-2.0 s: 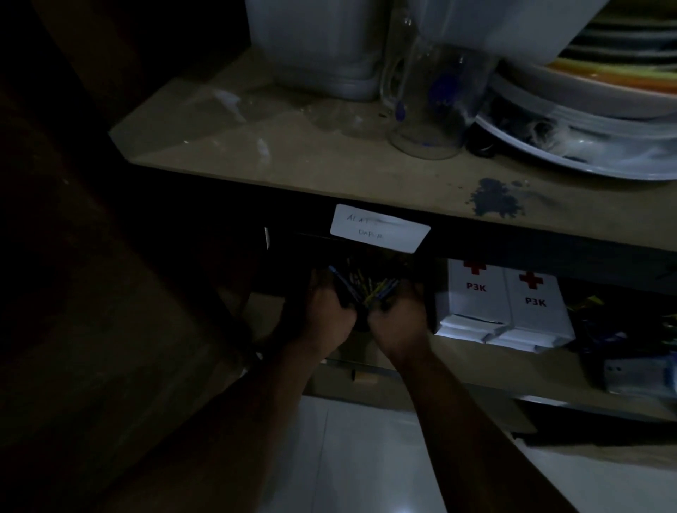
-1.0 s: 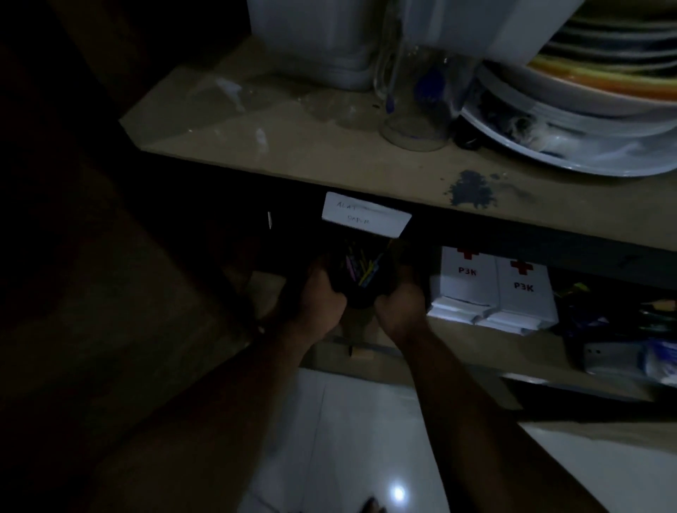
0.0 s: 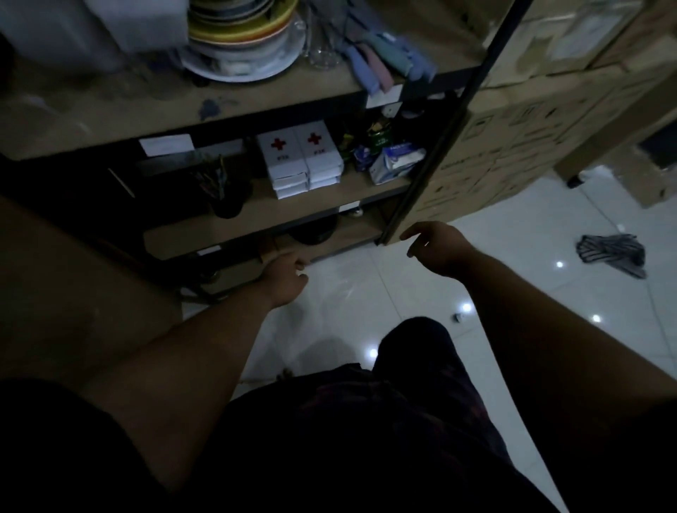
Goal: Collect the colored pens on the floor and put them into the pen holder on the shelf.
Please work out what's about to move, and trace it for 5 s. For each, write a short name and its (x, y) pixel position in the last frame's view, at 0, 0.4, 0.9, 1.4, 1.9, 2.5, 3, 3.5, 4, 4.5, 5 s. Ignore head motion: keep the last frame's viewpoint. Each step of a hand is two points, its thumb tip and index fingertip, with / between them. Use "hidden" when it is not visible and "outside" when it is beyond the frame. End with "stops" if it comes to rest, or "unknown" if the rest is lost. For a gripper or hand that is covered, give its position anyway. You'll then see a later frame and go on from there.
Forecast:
bunch of pink and yellow pens: hidden hidden hidden (420, 442) (420, 442) (420, 442) (420, 442) (413, 434) (402, 428) (403, 422) (413, 454)
left hand: (303, 276)/(304, 266) (343, 250)/(327, 237) (449, 380)/(423, 371) outside outside outside outside (411, 499)/outside outside/(402, 512) outside (423, 504)/(424, 506)
right hand: (419, 250)/(405, 244) (421, 249)/(424, 211) (549, 319)/(540, 284) (550, 407)/(535, 374) outside (543, 504)/(533, 491) (468, 474)/(464, 459) (409, 443)/(414, 423) (404, 434)/(402, 422) (414, 426)/(408, 420) (417, 450)/(410, 444)

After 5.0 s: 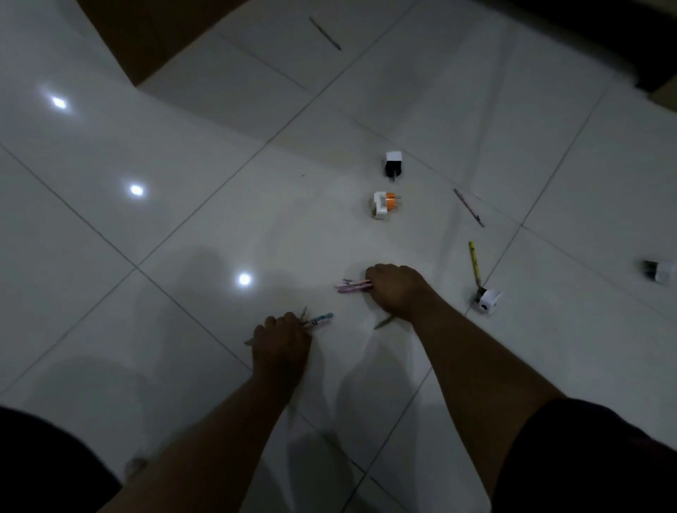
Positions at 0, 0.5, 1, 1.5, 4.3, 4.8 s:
bunch of blue, pink and green pens: (309, 324) (309, 279) (315, 309) (332, 297) hidden hidden
bunch of pink and yellow pens: (358, 286) (372, 314) (454, 229) (503, 240) hidden hidden
left hand: (290, 331)/(287, 339) (305, 290)/(291, 292) (302, 318)/(298, 313) (304, 311)/(300, 307) unknown
right hand: (370, 283)/(372, 273) (383, 332)/(384, 309) (459, 241)/(472, 242) (474, 254)/(508, 258) unknown

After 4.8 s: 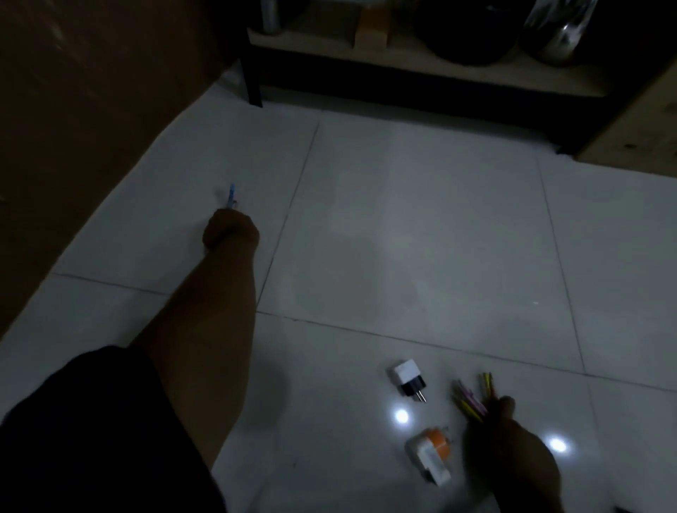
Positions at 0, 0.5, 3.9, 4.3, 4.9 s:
bunch of blue, pink and green pens: hidden (296, 229) outside outside outside
bunch of pink and yellow pens: hidden (531, 325) hidden outside outside

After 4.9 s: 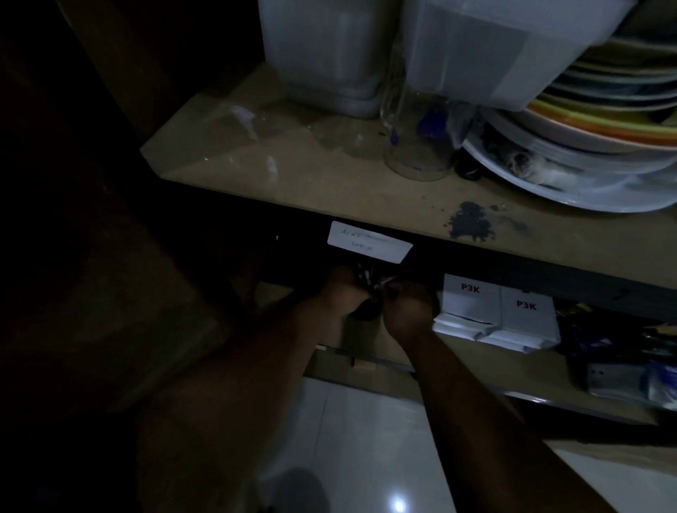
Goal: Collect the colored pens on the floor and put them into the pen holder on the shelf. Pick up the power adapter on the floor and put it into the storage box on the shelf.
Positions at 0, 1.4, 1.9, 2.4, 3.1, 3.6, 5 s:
bunch of blue, pink and green pens: (365, 275) (373, 292) stops
left hand: (368, 291)/(364, 279) outside outside outside outside outside outside
right hand: (389, 292)/(393, 283) outside outside unknown

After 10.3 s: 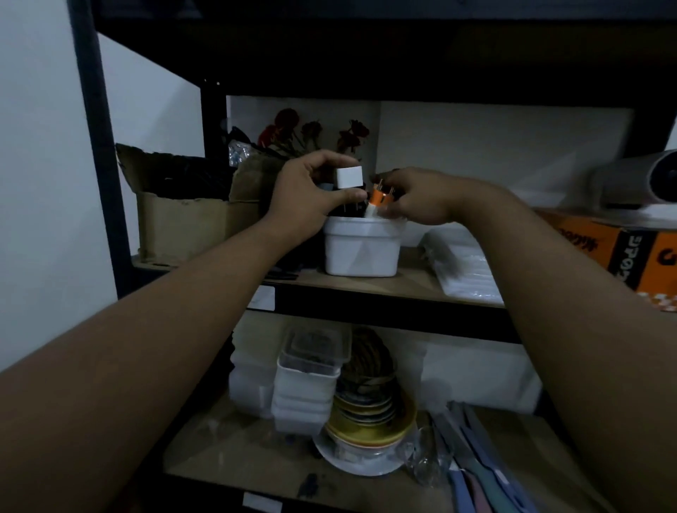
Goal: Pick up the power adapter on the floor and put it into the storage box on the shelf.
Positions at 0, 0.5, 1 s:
black and white cube adapter: (349, 183) (356, 193) (355, 195)
left hand: (363, 197)/(352, 168) (368, 205)/(364, 181) (376, 207)/(366, 175)

